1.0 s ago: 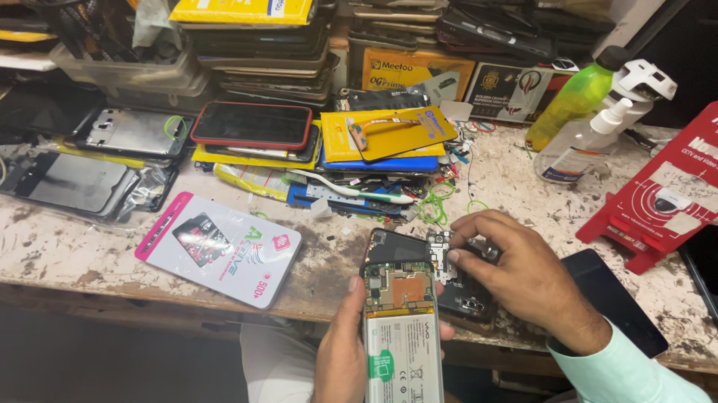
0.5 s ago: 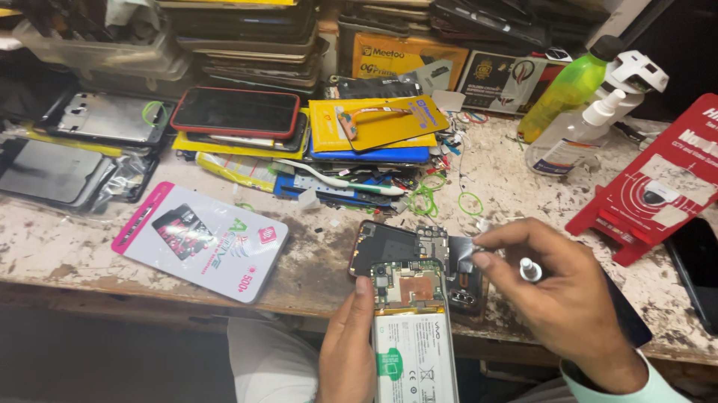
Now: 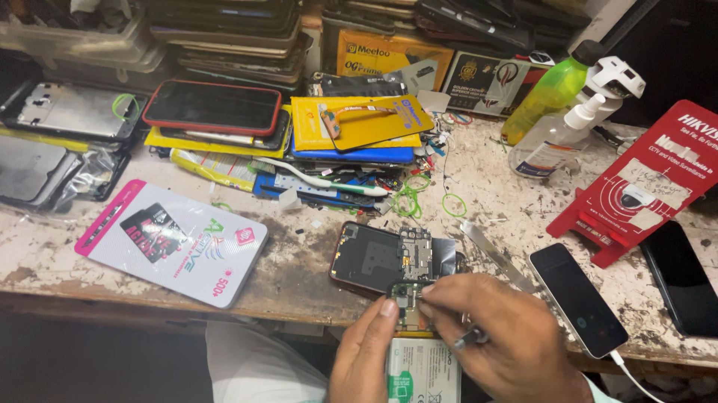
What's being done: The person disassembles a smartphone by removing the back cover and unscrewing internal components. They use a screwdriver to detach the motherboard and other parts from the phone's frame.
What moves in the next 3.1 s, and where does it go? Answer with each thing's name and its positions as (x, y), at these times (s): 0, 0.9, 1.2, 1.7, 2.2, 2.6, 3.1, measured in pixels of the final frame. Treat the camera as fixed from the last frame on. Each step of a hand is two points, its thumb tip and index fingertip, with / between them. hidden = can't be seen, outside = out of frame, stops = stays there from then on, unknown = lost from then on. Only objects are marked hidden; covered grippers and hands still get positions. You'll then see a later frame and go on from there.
opened smartphone with exposed battery and motherboard: (424, 351) (426, 357) (428, 359) (429, 361) (429, 365) (433, 367) (436, 372)
small silver screwdriver: (472, 335) (470, 334) (488, 324) (477, 311) (477, 307) (486, 308) (486, 307)
left hand: (386, 307)/(417, 293) (402, 318)/(415, 289) (401, 313)/(417, 291) (408, 319)/(420, 295) (421, 339)/(422, 293) (425, 336)/(425, 292) (428, 345)/(426, 299)

